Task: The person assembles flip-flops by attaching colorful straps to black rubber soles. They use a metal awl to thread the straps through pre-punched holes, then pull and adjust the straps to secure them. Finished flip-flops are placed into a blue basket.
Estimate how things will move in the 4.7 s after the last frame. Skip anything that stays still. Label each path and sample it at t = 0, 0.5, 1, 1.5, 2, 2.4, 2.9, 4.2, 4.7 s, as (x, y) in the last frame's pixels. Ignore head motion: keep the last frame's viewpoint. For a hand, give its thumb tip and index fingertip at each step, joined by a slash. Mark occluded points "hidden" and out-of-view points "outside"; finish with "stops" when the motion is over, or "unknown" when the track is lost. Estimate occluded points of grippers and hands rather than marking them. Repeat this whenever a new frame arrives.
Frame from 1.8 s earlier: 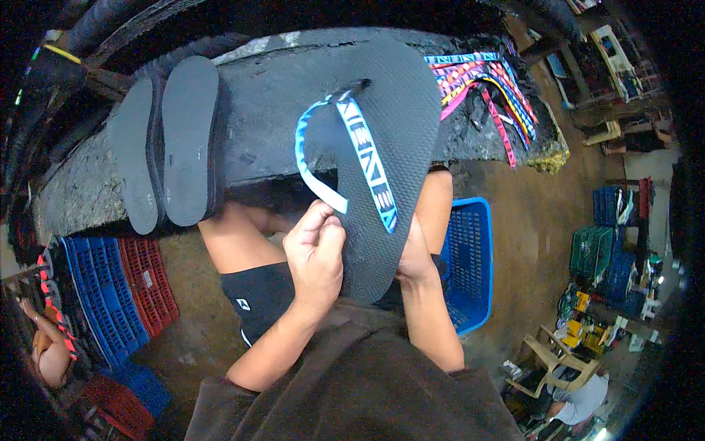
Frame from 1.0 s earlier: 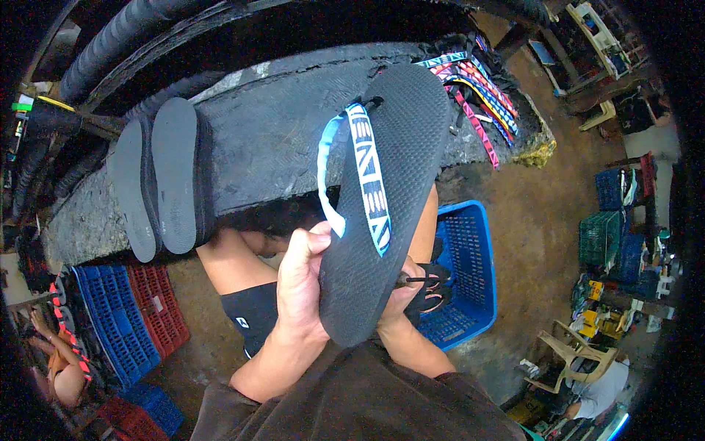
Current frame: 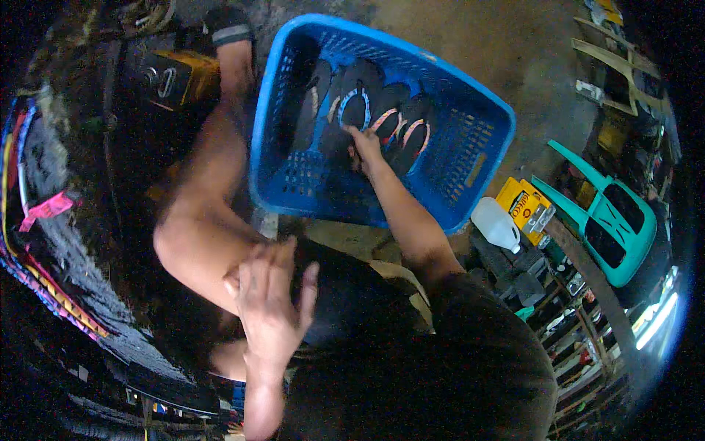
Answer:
black flip-flop with blue patterned strap: (354, 110) (333, 127) (333, 127) hidden hidden hidden hidden hidden hidden
black rubber sole: (180, 399) (180, 399) (180, 399) (178, 393) outside (243, 408) (243, 411) (215, 425) (214, 351)
blue patterned strap: hidden hidden hidden hidden hidden (231, 411) (251, 425) outside (274, 380)
metal awl with wooden handle: (131, 327) (36, 270) hidden hidden hidden (259, 424) (192, 418) outside (213, 367)
left hand: (319, 272)/(292, 238) (320, 305)/(304, 284) (193, 423)/(182, 426) (167, 391)/(166, 401) outside (200, 405)/(177, 388) (224, 409)/(194, 401) outside/(205, 428) (202, 356)/(198, 348)
right hand: (346, 128)/(351, 132) (349, 148)/(350, 147) unknown

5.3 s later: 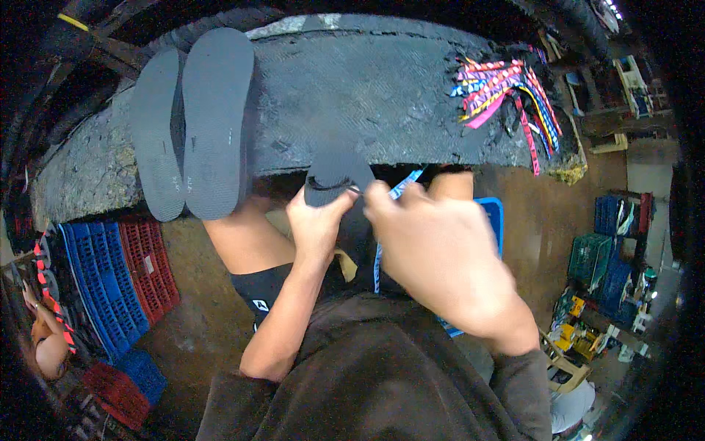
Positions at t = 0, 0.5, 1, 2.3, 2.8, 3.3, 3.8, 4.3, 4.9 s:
black rubber sole: (339, 198) (382, 272) (368, 277) (286, 243) (287, 245) (302, 255) (320, 314) (356, 250) (349, 242)
blue patterned strap: (383, 215) (410, 215) (412, 217) (310, 206) (314, 205) (364, 216) (394, 317) (425, 247) (398, 225)
metal awl with wooden handle: (365, 198) (436, 280) (415, 263) (319, 235) (321, 235) (336, 247) (435, 337) (439, 225) (403, 204)
left hand: (353, 190)/(341, 181) (369, 325)/(386, 294) (367, 303)/(378, 273) (270, 241)/(279, 210) (273, 247)/(290, 220) (278, 260)/(276, 243) (299, 327)/(290, 313) (345, 222)/(343, 237) (341, 207)/(339, 203)
right hand: (386, 218)/(387, 207) (469, 302)/(466, 279) (437, 267)/(439, 253) (300, 247)/(309, 228) (314, 239)/(320, 225) (342, 252)/(355, 234) (404, 340)/(399, 311) (410, 236)/(405, 226) (376, 220)/(366, 216)

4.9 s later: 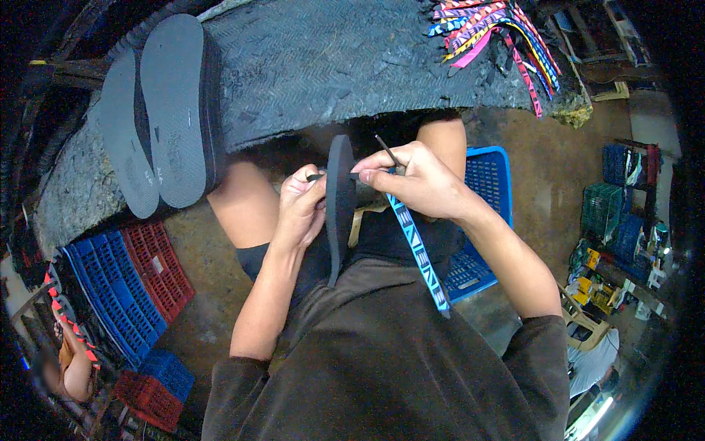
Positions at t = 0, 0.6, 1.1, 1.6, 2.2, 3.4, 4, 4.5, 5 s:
black rubber sole: (339, 207) (321, 169) (331, 131) (301, 106) (318, 84) (505, 145) (486, 81) (461, 101) (445, 115)
blue patterned strap: (390, 182) (336, 174) (340, 64) (306, 55) (344, 46) (558, 60) (531, 27) (478, 41) (464, 49)
metal awl with wooden handle: (391, 158) (372, 215) (435, 148) (365, 155) hidden hidden (531, 187) (500, 171) (491, 159)
left hand: (325, 170)/(324, 167) (347, 231)/(329, 196) (350, 173)/(316, 119) (329, 135)/(289, 108) (322, 134)/(294, 108) (505, 192)/(484, 130) (479, 156)/(438, 90) (427, 143)/(403, 84) (399, 173)/(401, 159)
right hand: (363, 179)/(353, 176) (343, 264)/(352, 243) (379, 166)/(386, 131) (373, 179)/(370, 144) (346, 167)/(349, 156) (491, 188)/(470, 173) (505, 184)/(507, 169) (458, 157)/(455, 144) (457, 158)/(458, 144)

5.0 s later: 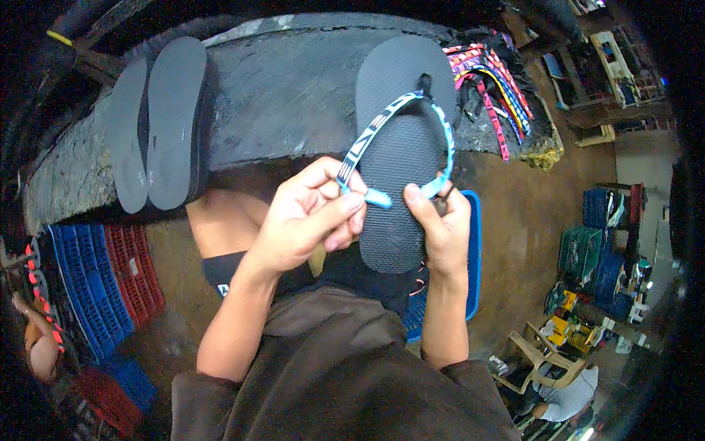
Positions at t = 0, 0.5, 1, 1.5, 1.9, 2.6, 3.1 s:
black rubber sole: (401, 154) (350, 143) (357, 135) (350, 161) (411, 177) (402, 126) (446, 255)
blue patterned strap: (421, 95) (357, 100) (374, 106) (357, 95) (461, 105) (443, 119) (454, 264)
metal awl with wooden handle: (441, 195) (387, 195) (345, 196) (426, 246) (428, 240) (431, 233) hidden
left hand: (349, 201)/(354, 190) (321, 167)/(331, 166) (330, 173)/(328, 173) (305, 187)/(319, 191) (327, 208)/(350, 194) (373, 197)/(362, 168) (439, 278)/(455, 250)
right hand: (408, 193)/(411, 181) (393, 188)/(393, 168) (348, 214)/(356, 205) (400, 232)/(406, 210) (361, 220)/(350, 194) (398, 223)/(404, 199) (432, 254)/(425, 257)

